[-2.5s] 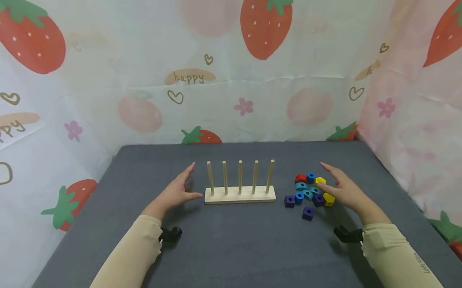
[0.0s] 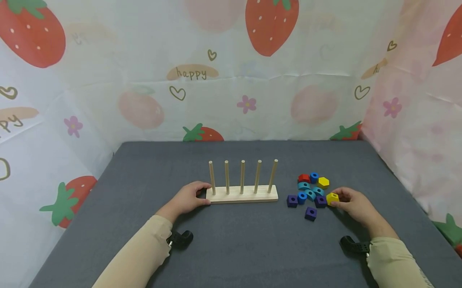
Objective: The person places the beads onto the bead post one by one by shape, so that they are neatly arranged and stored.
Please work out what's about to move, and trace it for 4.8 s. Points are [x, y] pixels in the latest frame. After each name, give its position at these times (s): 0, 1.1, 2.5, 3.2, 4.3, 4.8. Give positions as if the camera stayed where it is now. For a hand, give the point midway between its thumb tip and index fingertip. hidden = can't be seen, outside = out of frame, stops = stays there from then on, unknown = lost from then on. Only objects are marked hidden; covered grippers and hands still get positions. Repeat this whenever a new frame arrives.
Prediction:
yellow hexagonal bead: [332, 198] [302, 151] [219, 154] [211, 156] [210, 163] [210, 165]
right hand: [319, 195] [291, 152] [217, 156] [210, 157] [207, 163] [208, 165]

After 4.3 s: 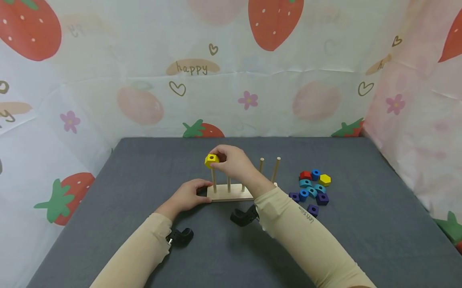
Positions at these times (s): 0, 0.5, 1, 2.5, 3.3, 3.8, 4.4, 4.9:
yellow hexagonal bead: [212, 161] [212, 163] [212, 168] [214, 189] stops
right hand: [209, 161] [210, 163] [214, 166] [218, 180] [248, 182] [292, 171] [320, 170] [317, 173]

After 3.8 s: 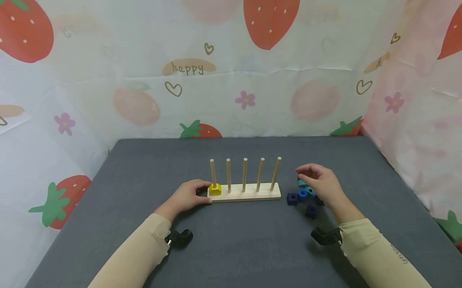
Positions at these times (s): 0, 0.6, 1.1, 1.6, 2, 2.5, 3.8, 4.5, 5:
yellow hexagonal bead: [323, 180] [323, 180] [323, 179] [324, 179] [327, 180] [331, 183] [328, 170] [312, 144] [282, 138]
right hand: [289, 171] [318, 169] [315, 173] [313, 175] [316, 178] [317, 179] [316, 166] [302, 142] [275, 138]

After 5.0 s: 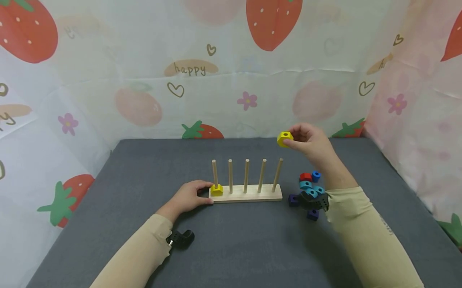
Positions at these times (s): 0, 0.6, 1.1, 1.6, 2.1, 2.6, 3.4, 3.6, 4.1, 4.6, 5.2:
yellow hexagonal bead: [284, 139] [239, 147] [217, 152] [214, 154] [212, 158] [214, 163] [214, 167] [214, 167] [215, 173] [216, 182] [216, 184]
right hand: [277, 139] [235, 147] [215, 151] [212, 152] [210, 156] [211, 161] [213, 163] [213, 164] [215, 169] [216, 178] [218, 179]

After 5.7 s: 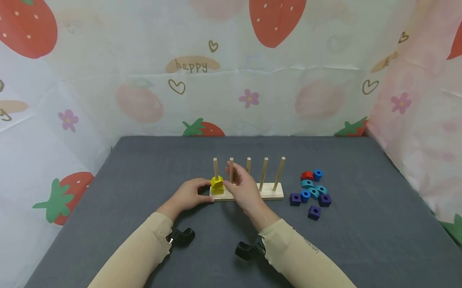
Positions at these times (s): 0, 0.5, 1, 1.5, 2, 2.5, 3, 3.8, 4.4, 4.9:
red bead: [307, 175] [307, 175] [307, 175] [307, 175] [307, 175] [307, 174] [308, 173] [309, 164] [304, 152] [290, 143]
right hand: [223, 170] [235, 164] [276, 153] [305, 153] [304, 163] [298, 173] [300, 173] [301, 162] [294, 152] [283, 144]

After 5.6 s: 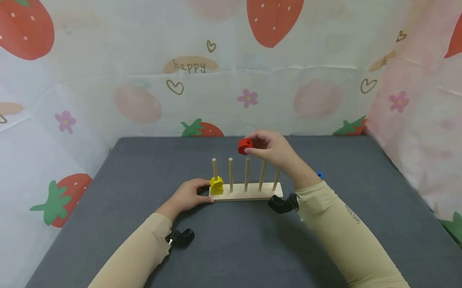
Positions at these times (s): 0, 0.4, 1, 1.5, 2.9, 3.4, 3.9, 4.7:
red bead: [245, 146] [227, 149] [217, 152] [215, 153] [214, 165] [215, 168] [216, 173] [215, 176]
right hand: [241, 148] [223, 150] [216, 150] [214, 151] [214, 162] [216, 164] [216, 169] [217, 169]

